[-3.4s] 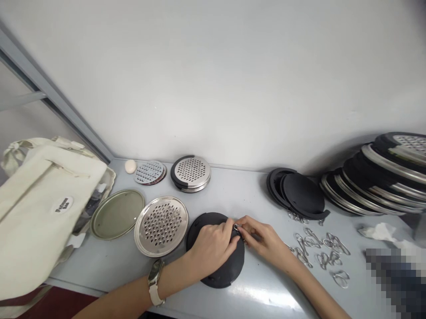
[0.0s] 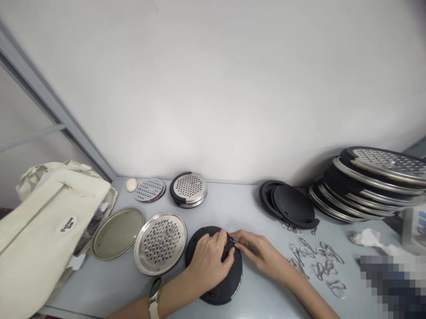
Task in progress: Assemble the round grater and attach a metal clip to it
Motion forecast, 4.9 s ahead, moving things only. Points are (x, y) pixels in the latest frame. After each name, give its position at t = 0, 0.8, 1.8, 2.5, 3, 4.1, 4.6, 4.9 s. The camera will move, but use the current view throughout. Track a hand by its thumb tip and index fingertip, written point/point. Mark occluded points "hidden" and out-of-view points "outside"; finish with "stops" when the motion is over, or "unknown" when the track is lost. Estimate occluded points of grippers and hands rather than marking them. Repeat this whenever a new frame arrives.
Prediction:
right hand: (237, 243)/(228, 237) (238, 240)/(232, 240) (236, 242)/(228, 236) (236, 243)/(229, 238) (237, 242)/(228, 237) (240, 236)/(237, 240) (238, 237)/(233, 241) (237, 238)/(232, 243)

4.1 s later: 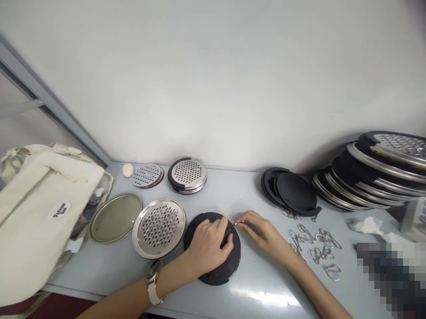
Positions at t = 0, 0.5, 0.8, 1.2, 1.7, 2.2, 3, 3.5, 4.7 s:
right hand: (241, 223)/(236, 227) (238, 224)/(233, 227) (236, 225)/(231, 229) (236, 226)/(227, 225) (236, 232)/(228, 224) (236, 233)/(229, 226) (236, 230)/(233, 227) (236, 229)/(232, 225) (237, 227)/(232, 223)

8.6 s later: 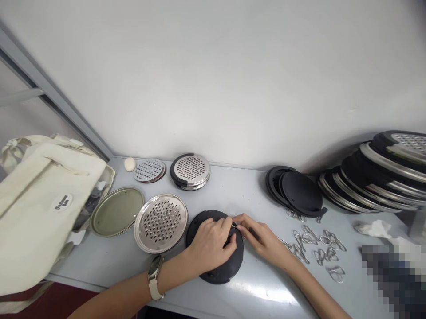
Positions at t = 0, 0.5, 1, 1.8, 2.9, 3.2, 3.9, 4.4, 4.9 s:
right hand: (240, 227)/(229, 222) (240, 230)/(235, 228) (241, 231)/(237, 228) (240, 232)/(237, 228) (240, 232)/(238, 229) (240, 232)/(239, 229) (240, 231)/(238, 227) (241, 230)/(240, 230) (241, 232)/(245, 235)

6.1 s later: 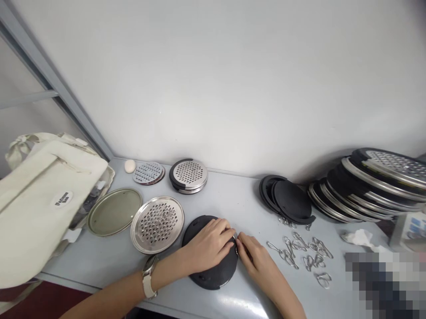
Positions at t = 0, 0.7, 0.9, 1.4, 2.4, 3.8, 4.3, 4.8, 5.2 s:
small metal clip: (235, 236) (235, 236) (236, 236) (237, 237) (236, 237) (236, 238) (239, 234) (236, 240) (238, 244)
left hand: (231, 243)/(239, 236) (229, 242)/(239, 236) (230, 242)/(239, 235) (231, 242)/(239, 236) (231, 242)/(238, 236) (232, 242)/(236, 237) (231, 240)/(234, 238) (234, 249)/(236, 246) (235, 251)/(245, 245)
right hand: (238, 241)/(236, 250) (238, 240)/(236, 250) (239, 241)/(236, 250) (240, 244)/(242, 253) (240, 242)/(241, 250) (241, 241)/(241, 249) (245, 236)/(245, 244) (242, 242)/(242, 251) (242, 245)/(239, 252)

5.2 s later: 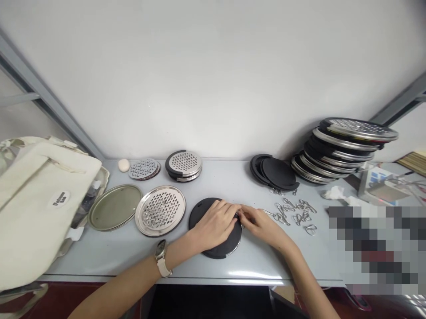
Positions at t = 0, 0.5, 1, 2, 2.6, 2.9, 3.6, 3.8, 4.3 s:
small metal clip: (237, 214) (237, 216) (235, 224) (235, 226) (237, 230) (237, 230) (238, 229) (238, 229) (235, 226)
left hand: (235, 219)/(242, 211) (235, 224)/(243, 219) (235, 237)/(242, 230) stops
right hand: (240, 213)/(239, 220) (239, 218)/(236, 225) (238, 228)/(237, 238) (237, 229)/(239, 242) (239, 235)/(246, 247) (238, 238)/(245, 248) (241, 238)/(246, 249) (240, 237)/(247, 248) (238, 231)/(237, 239)

